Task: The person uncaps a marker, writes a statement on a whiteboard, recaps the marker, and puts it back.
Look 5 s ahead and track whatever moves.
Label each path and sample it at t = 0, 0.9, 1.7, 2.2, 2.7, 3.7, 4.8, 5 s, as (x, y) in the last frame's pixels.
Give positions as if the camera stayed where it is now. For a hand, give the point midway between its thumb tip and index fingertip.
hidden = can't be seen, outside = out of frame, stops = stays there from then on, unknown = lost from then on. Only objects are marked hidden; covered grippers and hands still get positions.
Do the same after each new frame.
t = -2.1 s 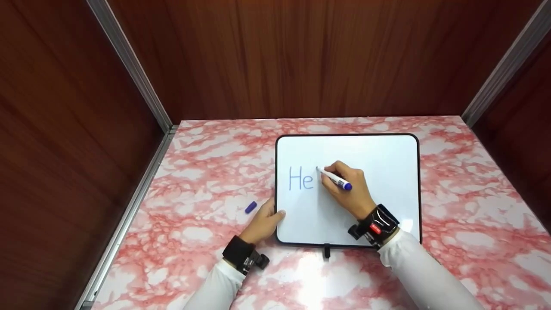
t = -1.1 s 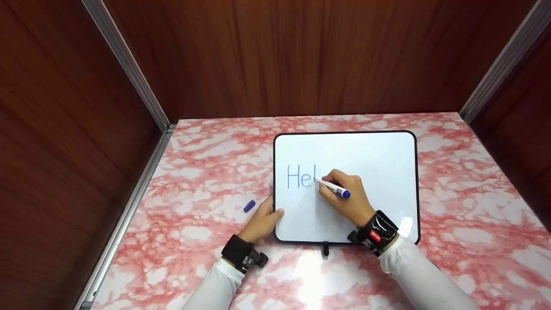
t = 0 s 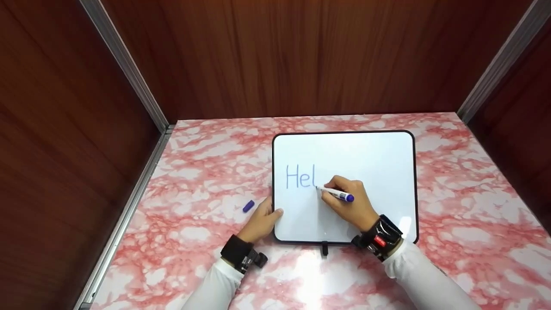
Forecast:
white marker with blue end: (336, 193) (338, 192) (340, 176) (340, 176) (340, 181) (341, 191) stops
right hand: (329, 188) (331, 186) (333, 168) (333, 169) (333, 174) (334, 186) (338, 187) (338, 188)

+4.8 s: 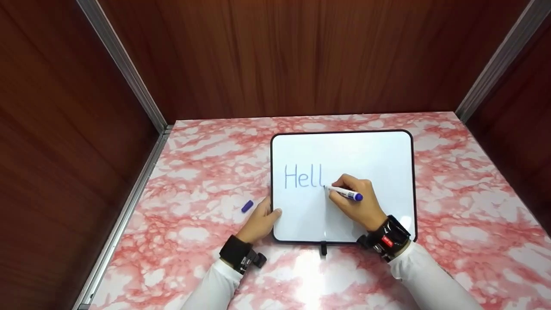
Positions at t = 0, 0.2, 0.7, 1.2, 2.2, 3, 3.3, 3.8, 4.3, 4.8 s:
white marker with blue end: (343, 192) (343, 192) (345, 191) (347, 185) (346, 190) (350, 194) (353, 193) (356, 187) (353, 182) (349, 184)
right hand: (337, 187) (336, 187) (338, 185) (340, 178) (339, 182) (343, 188) (346, 187) (348, 179) (345, 175) (342, 177)

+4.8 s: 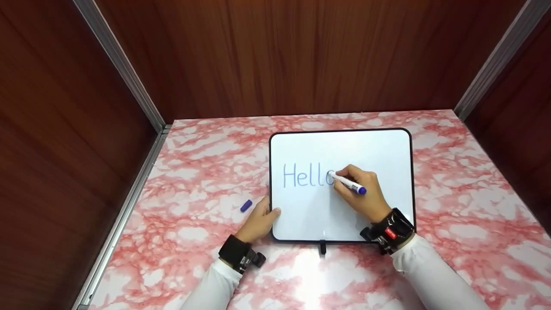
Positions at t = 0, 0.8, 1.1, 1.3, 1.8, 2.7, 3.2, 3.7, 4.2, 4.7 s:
white marker with blue end: (348, 183) (348, 185) (357, 181) (363, 180) (373, 182) (370, 182) (367, 183) (369, 188) stops
right hand: (341, 176) (340, 177) (348, 172) (353, 172) (363, 174) (361, 176) (359, 176) (360, 180) (362, 186) (362, 185)

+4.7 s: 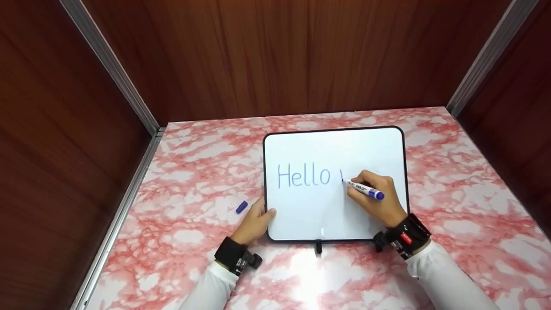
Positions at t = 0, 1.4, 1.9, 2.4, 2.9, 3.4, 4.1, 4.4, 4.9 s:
white marker with blue end: (364, 189) (369, 187) (370, 190) (372, 183) (372, 179) (377, 177) (376, 179) (375, 183) (376, 188)
right hand: (356, 183) (361, 181) (362, 184) (363, 177) (362, 173) (367, 172) (368, 174) (366, 177) (367, 183)

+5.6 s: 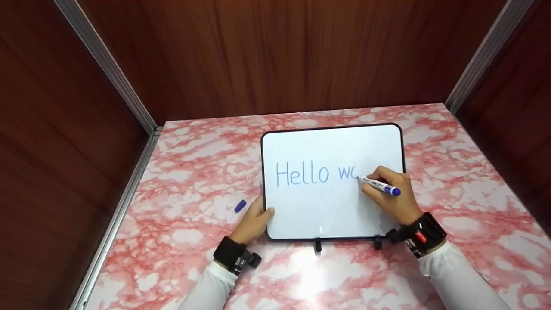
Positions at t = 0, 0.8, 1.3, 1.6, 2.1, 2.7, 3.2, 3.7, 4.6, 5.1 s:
white marker with blue end: (380, 185) (380, 177) (375, 177) (379, 178) (385, 176) (385, 177) (385, 183) (385, 187) (388, 177) (390, 177)
right hand: (371, 180) (371, 172) (367, 172) (369, 171) (376, 170) (375, 171) (375, 178) (376, 181) (378, 172) (380, 171)

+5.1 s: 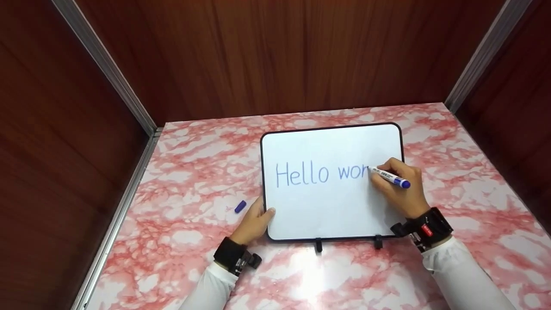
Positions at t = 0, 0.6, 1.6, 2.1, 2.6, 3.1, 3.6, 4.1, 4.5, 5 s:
white marker with blue end: (390, 177) (392, 176) (393, 169) (393, 173) (393, 179) (394, 184) (396, 183) (398, 184) (406, 181) (406, 178)
right hand: (380, 171) (382, 170) (383, 162) (383, 167) (383, 174) (384, 179) (387, 179) (388, 179) (395, 174) (396, 171)

